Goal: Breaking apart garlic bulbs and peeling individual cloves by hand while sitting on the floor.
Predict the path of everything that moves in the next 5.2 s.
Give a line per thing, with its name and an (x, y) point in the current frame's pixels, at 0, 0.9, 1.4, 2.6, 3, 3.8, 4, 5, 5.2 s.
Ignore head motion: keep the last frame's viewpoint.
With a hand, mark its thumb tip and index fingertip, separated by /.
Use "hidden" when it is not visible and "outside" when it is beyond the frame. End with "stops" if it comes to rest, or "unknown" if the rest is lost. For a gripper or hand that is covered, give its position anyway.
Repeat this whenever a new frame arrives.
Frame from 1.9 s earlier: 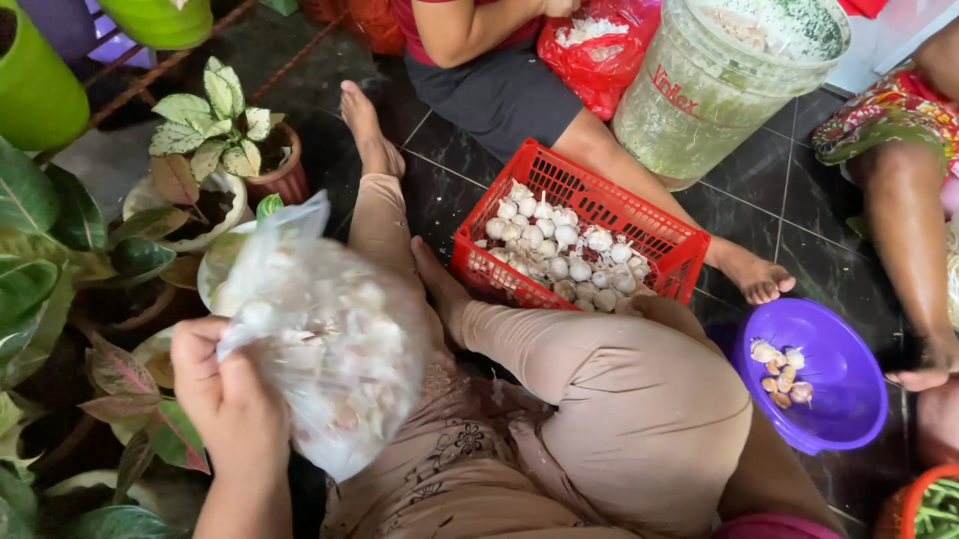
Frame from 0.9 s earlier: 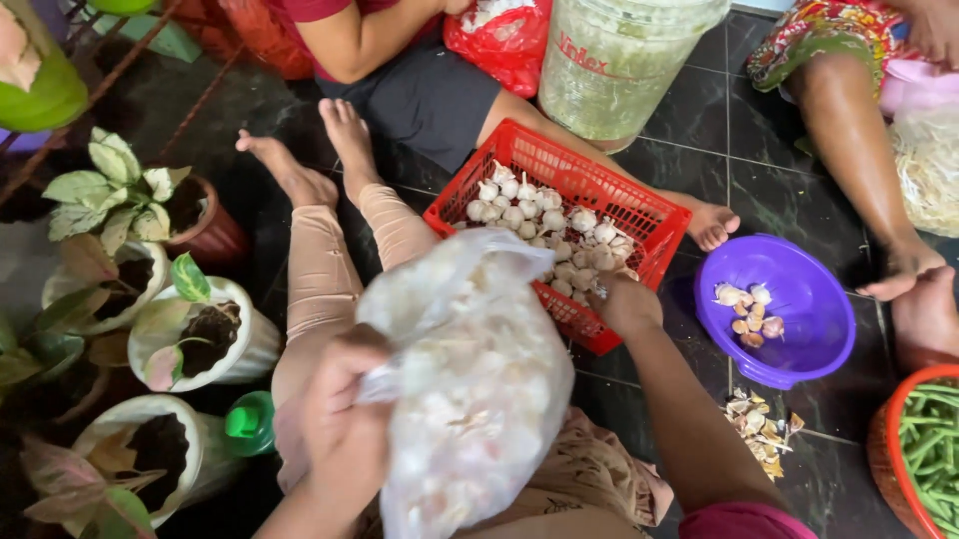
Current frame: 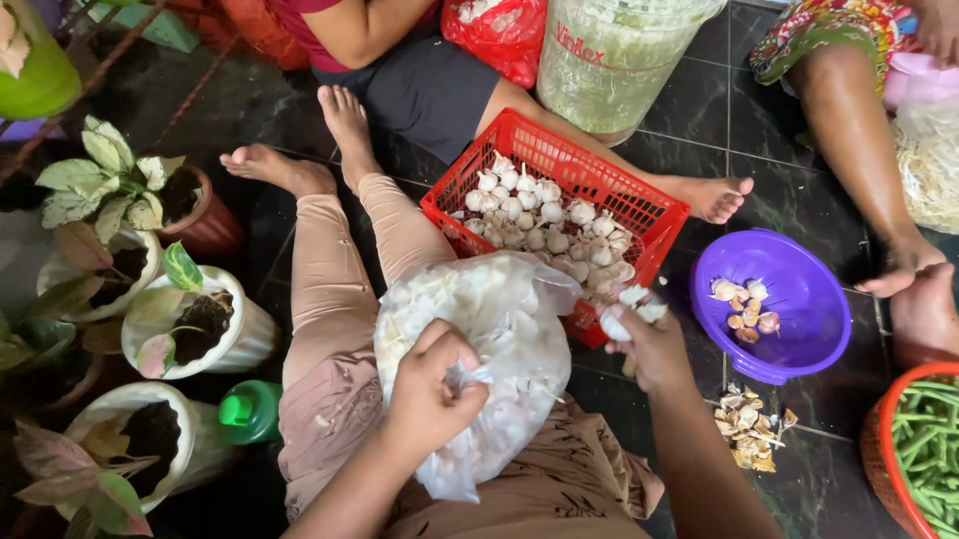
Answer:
clear plastic bag of garlic peels: (479, 359) (337, 338) (556, 345) (545, 330) (532, 337) stops
white garlic bulb: (619, 320) (804, 287) (693, 278) (634, 349) (603, 366) (617, 368) (598, 365) (556, 395) (560, 347)
small wooden-handled knife: hidden hidden hidden (624, 375) (621, 388) (616, 409) (593, 404) (553, 431) (561, 384)
left hand: (476, 383)/(472, 369) (289, 372)/(276, 350) (542, 356)/(541, 339) (503, 315)/(510, 306) (464, 326)/(466, 287) (307, 124)/(319, 124) (232, 117)/(252, 117) (219, 116)/(226, 112) (238, 108)/(249, 103)
right hand: (619, 310)/(620, 293) (825, 258)/(832, 260) (685, 266)/(693, 287) (657, 314)/(627, 282) (588, 340)/(593, 325) (634, 329)/(603, 321) (616, 338)/(594, 325) (575, 372)/(551, 348) (581, 319)/(564, 326)

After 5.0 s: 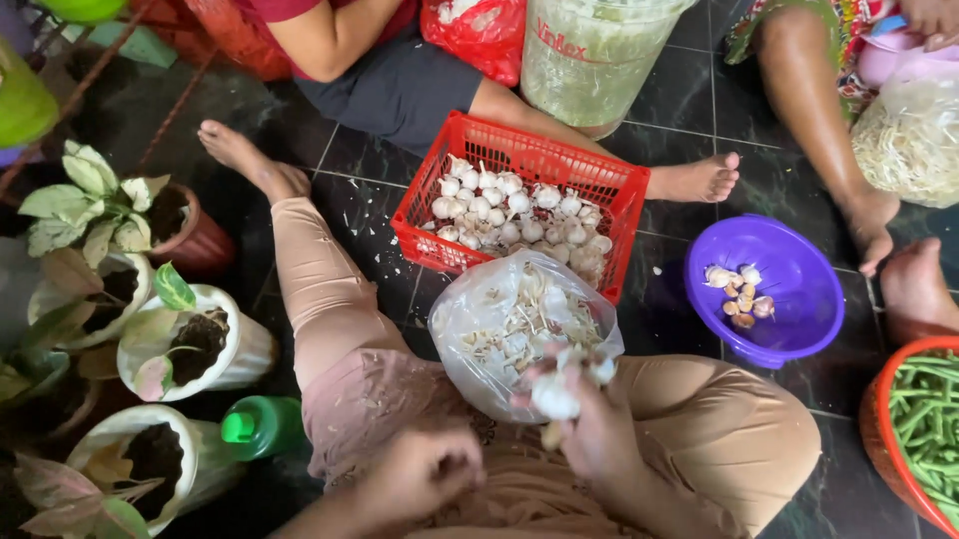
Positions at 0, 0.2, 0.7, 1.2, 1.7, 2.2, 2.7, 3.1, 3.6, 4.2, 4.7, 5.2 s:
white garlic bulb: (556, 395) (558, 345) (543, 355) (538, 342) (544, 345) (544, 358) (534, 358) (531, 353) (541, 353) (541, 358) (535, 338) (539, 350)
small wooden-handled knife: (554, 431) (561, 383) (568, 406) (586, 393) (578, 388) (570, 382) (562, 377) (560, 358) (575, 361) (592, 364) hidden hidden
left hand: (202, 125)/(209, 121) (220, 116)/(232, 110) (286, 117)/(300, 103) (526, 352)/(539, 313) (544, 375)/(537, 320) (543, 368)/(545, 333) (526, 366)/(539, 332) (537, 377)/(532, 323) (550, 379)/(538, 324) (535, 381)/(553, 334) (532, 355)/(529, 308) (536, 363)/(533, 328)
right hand: (574, 371)/(549, 348) (578, 317)/(561, 324) (567, 364)/(560, 323) (582, 361)/(569, 327) (568, 365)/(557, 327) (568, 364)/(552, 336) (569, 355)/(539, 341) (554, 371)/(544, 330) (567, 355)/(550, 335) (597, 330)/(573, 311) (566, 372)/(556, 320) (570, 361)/(555, 333)

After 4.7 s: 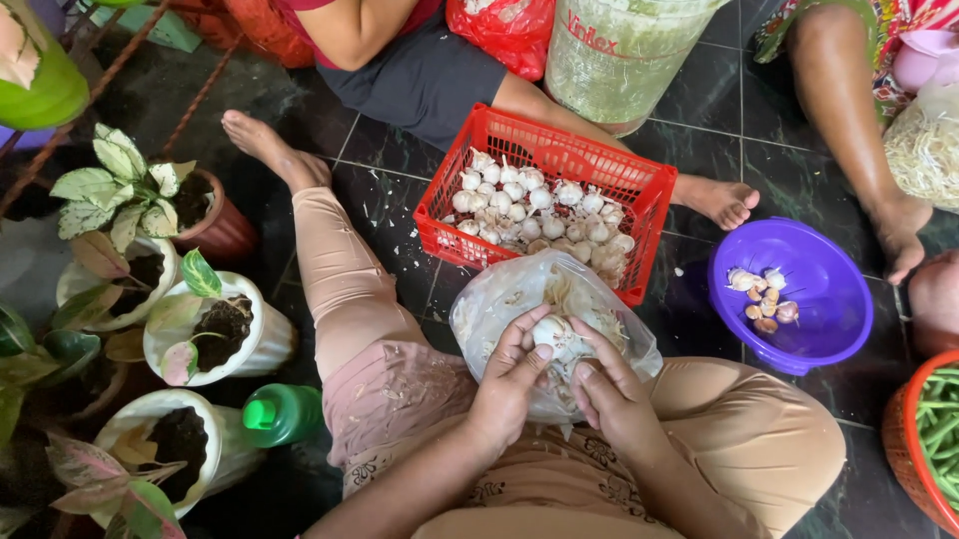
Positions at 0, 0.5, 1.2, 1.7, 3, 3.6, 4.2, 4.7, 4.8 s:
white garlic bulb: (553, 337) (556, 349) stops
left hand: (549, 354)/(547, 307) (553, 362)/(550, 327) (559, 372)/(562, 322) (559, 372)/(560, 324) (559, 368)/(556, 327) (556, 366)/(559, 332) stops
right hand: (584, 372)/(574, 320) (587, 362)/(572, 332) (592, 371)/(573, 326) (590, 372)/(576, 337) (590, 373)/(576, 324) (591, 375)/(573, 330) (597, 374)/(577, 335) (591, 372)/(579, 345) (593, 369)/(580, 347)

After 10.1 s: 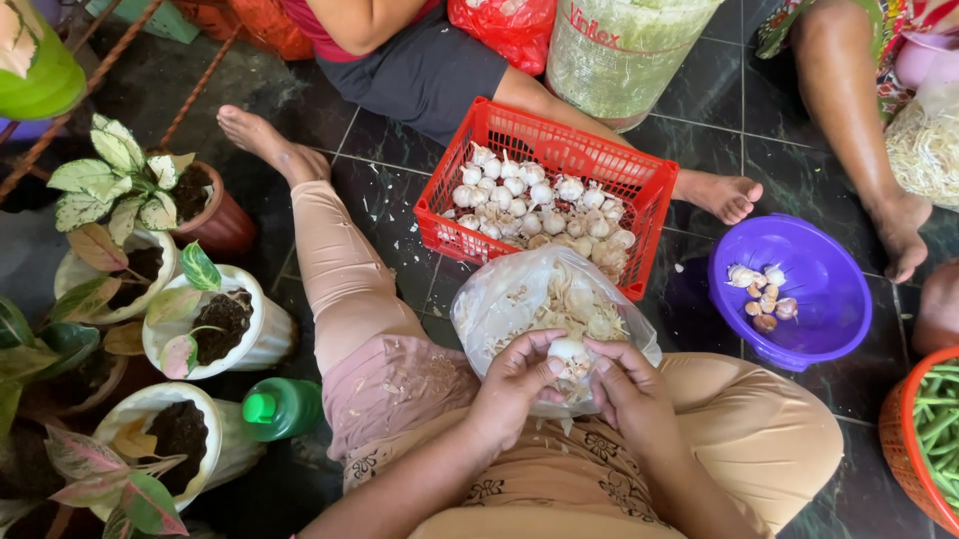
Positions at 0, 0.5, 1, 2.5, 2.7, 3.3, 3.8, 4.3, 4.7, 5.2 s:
right hand: (603, 366)/(586, 345) (594, 381)/(580, 339) (610, 359)/(595, 340) (607, 363)/(589, 340) (610, 368)/(593, 332) (609, 364)/(587, 339) (591, 387)/(578, 337) (589, 380)/(571, 347) (597, 380)/(581, 333) (614, 361)/(597, 325)

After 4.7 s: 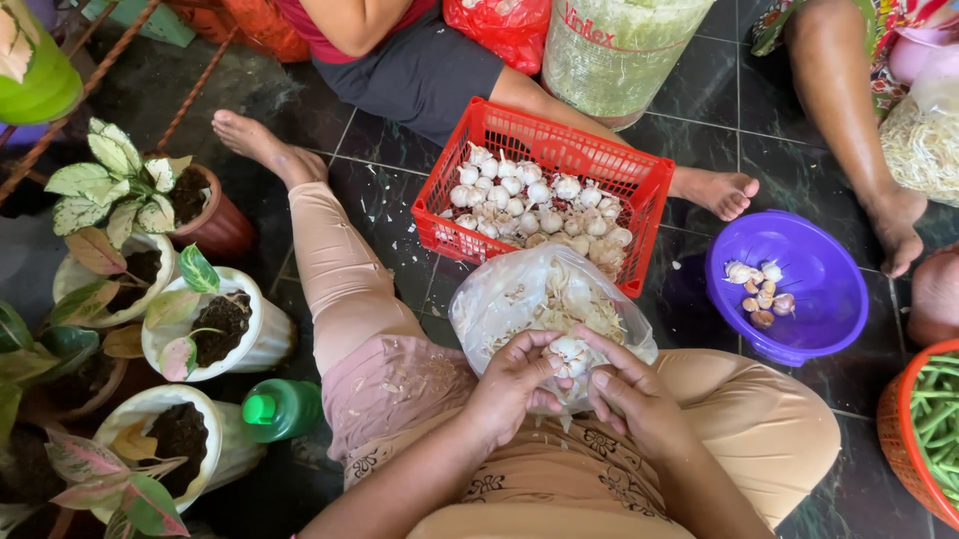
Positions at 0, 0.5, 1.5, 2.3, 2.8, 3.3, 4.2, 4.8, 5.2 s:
small wooden-handled knife: hidden (618, 387) hidden (611, 380) (609, 386) (605, 387) (601, 376) (603, 375) (599, 383)
left hand: (558, 360)/(561, 337) (560, 366)/(564, 334) (562, 377)/(572, 339) (558, 362)/(572, 332) (550, 378)/(565, 340) (562, 366)/(566, 333) (555, 354)/(561, 332) stops
right hand: (595, 376)/(579, 329) (612, 357)/(595, 321) (605, 361)/(591, 343) (614, 352)/(596, 353) (601, 361)/(589, 361) (599, 361)/(575, 329) (603, 351)/(577, 323) (606, 347)/(593, 349) (598, 354)/(577, 327)

